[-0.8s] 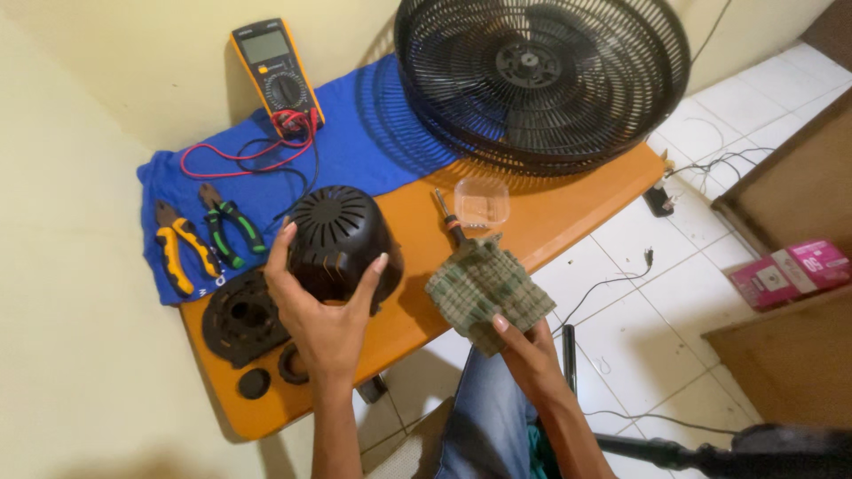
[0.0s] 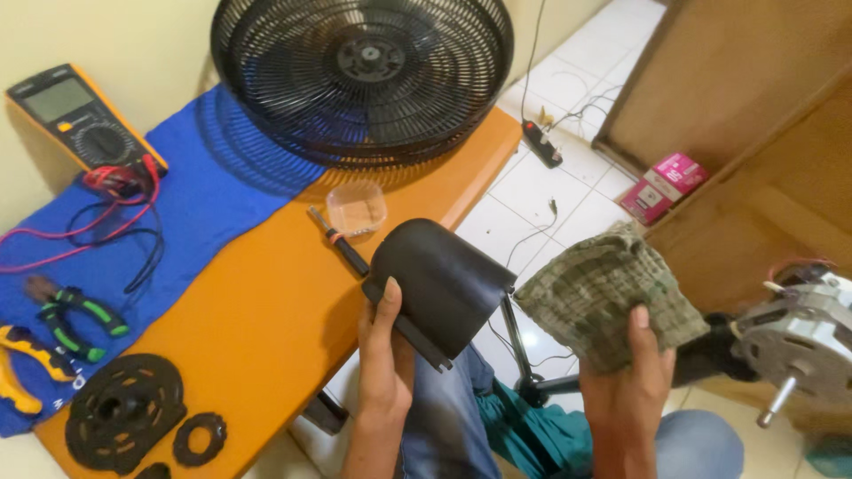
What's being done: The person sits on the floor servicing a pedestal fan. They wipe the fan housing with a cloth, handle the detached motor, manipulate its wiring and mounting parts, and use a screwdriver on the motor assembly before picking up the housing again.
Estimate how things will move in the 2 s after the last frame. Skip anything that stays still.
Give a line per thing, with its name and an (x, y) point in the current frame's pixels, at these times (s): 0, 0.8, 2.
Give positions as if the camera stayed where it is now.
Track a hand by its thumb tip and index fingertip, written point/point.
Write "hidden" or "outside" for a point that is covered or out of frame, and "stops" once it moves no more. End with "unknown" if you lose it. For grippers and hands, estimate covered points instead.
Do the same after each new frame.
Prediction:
black plastic motor housing: (439, 289) (537, 300) (568, 326)
green checked cloth: (608, 295) (697, 397) (614, 403)
left hand: (390, 287)/(401, 265) (477, 275)/(508, 263) (512, 295)/(534, 293)
right hand: (640, 316)/(645, 282) (701, 415)/(744, 409) (601, 428)/(586, 361)

